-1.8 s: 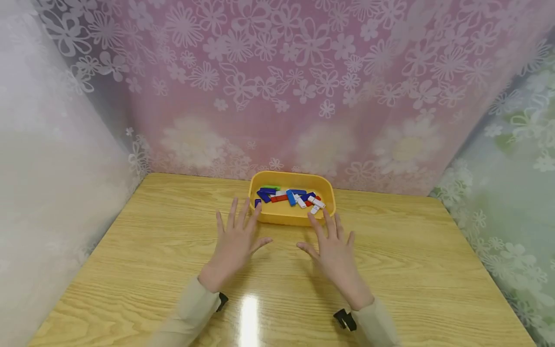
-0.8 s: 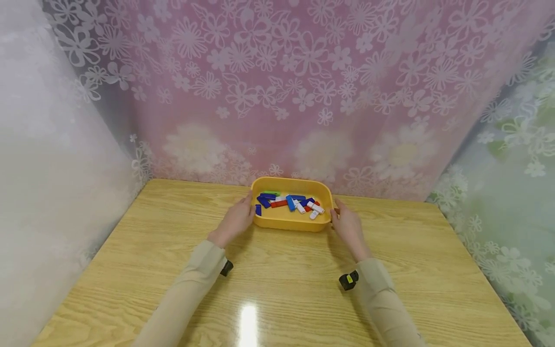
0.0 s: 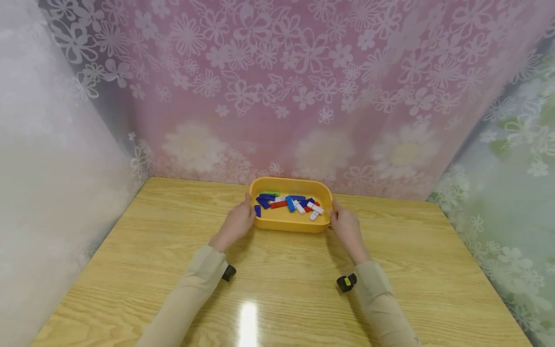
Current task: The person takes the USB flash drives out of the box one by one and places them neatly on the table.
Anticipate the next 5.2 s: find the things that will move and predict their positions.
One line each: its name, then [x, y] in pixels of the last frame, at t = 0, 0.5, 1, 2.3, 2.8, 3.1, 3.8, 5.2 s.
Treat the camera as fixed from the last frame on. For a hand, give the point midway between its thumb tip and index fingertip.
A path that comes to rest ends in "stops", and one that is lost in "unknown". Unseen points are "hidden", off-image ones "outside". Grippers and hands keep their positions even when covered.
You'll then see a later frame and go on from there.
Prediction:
yellow plastic box: [290, 204] [290, 210] [290, 214] [288, 222] stops
left hand: [257, 200] [256, 205] [254, 210] [252, 219] [253, 219] [253, 219] [255, 211] [269, 222]
right hand: [338, 205] [339, 210] [339, 215] [329, 222] [312, 246] stops

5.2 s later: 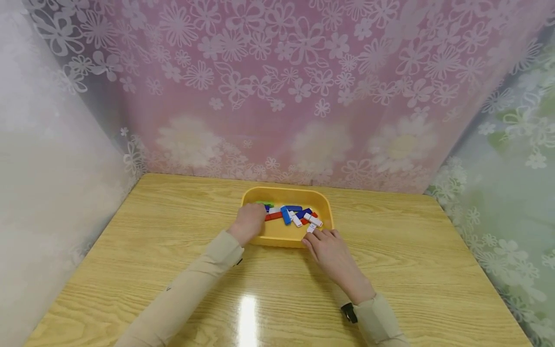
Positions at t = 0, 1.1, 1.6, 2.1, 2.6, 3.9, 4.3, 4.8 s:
dark blue USB drive: hidden [242, 220] [229, 254] [227, 262] [220, 270] stops
left hand: [266, 218] [255, 215] [241, 247] [239, 257] [234, 264] [257, 206] [271, 203] [270, 207]

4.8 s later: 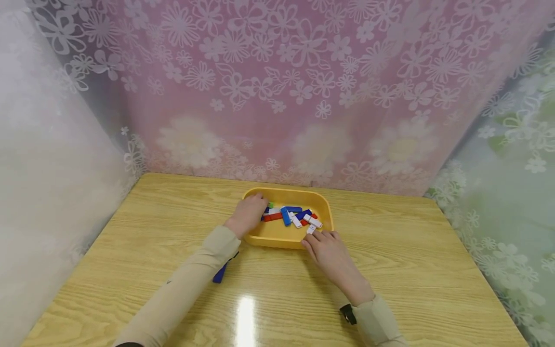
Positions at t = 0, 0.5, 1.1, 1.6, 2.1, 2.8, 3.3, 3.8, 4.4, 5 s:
dark blue USB drive: [266, 209] [266, 209] [267, 209] [258, 207] [240, 223] [237, 256] [235, 259] [233, 267] [230, 272] [230, 272]
left hand: [270, 207] [269, 207] [277, 210] [269, 207] [251, 223] [249, 252] [247, 255] [244, 262] [240, 252] [252, 223]

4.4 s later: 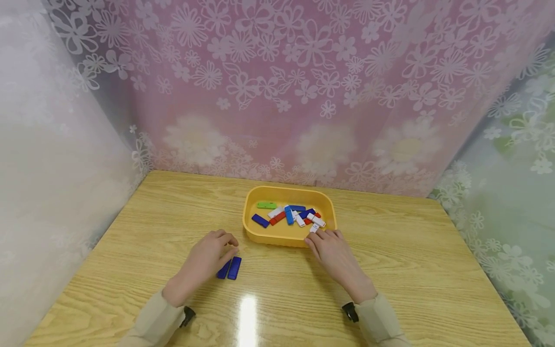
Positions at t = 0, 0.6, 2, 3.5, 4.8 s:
dark blue USB drive: [260, 221] [260, 221] [266, 223] [264, 234] [250, 262]
left hand: [244, 249] [256, 221] [274, 224] [277, 230] [261, 257]

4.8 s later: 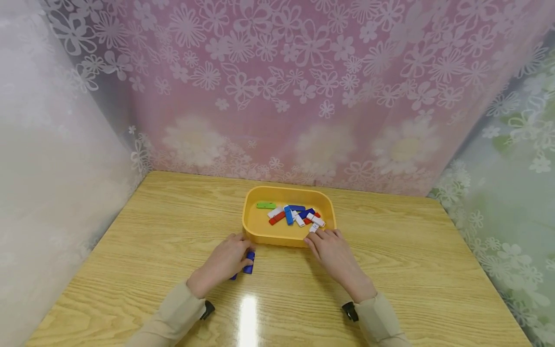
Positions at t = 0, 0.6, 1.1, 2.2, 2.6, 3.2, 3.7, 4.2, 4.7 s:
green USB drive: [266, 204] [266, 204] [266, 204] hidden hidden [272, 206] [272, 209] [266, 234] [262, 264]
left hand: [260, 257] [258, 264] [258, 239] [279, 208] [276, 211] [280, 206] [282, 212] [280, 229] [275, 260]

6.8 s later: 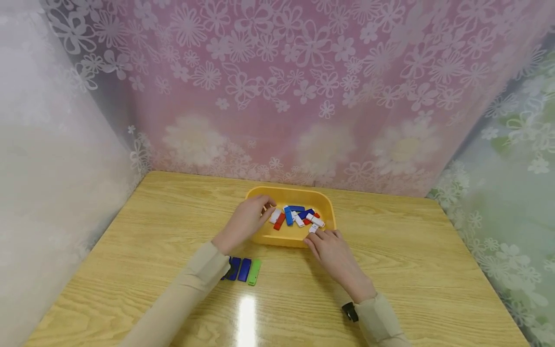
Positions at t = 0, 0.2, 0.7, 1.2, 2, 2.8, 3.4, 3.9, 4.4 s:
white USB drive: [275, 216] [275, 216] [276, 217] [276, 218] [278, 213] [272, 252] [270, 269] [268, 271] [264, 275]
left hand: [281, 209] [284, 208] [286, 216] [285, 222] [290, 209] [285, 247] [282, 266] [279, 270] [278, 259]

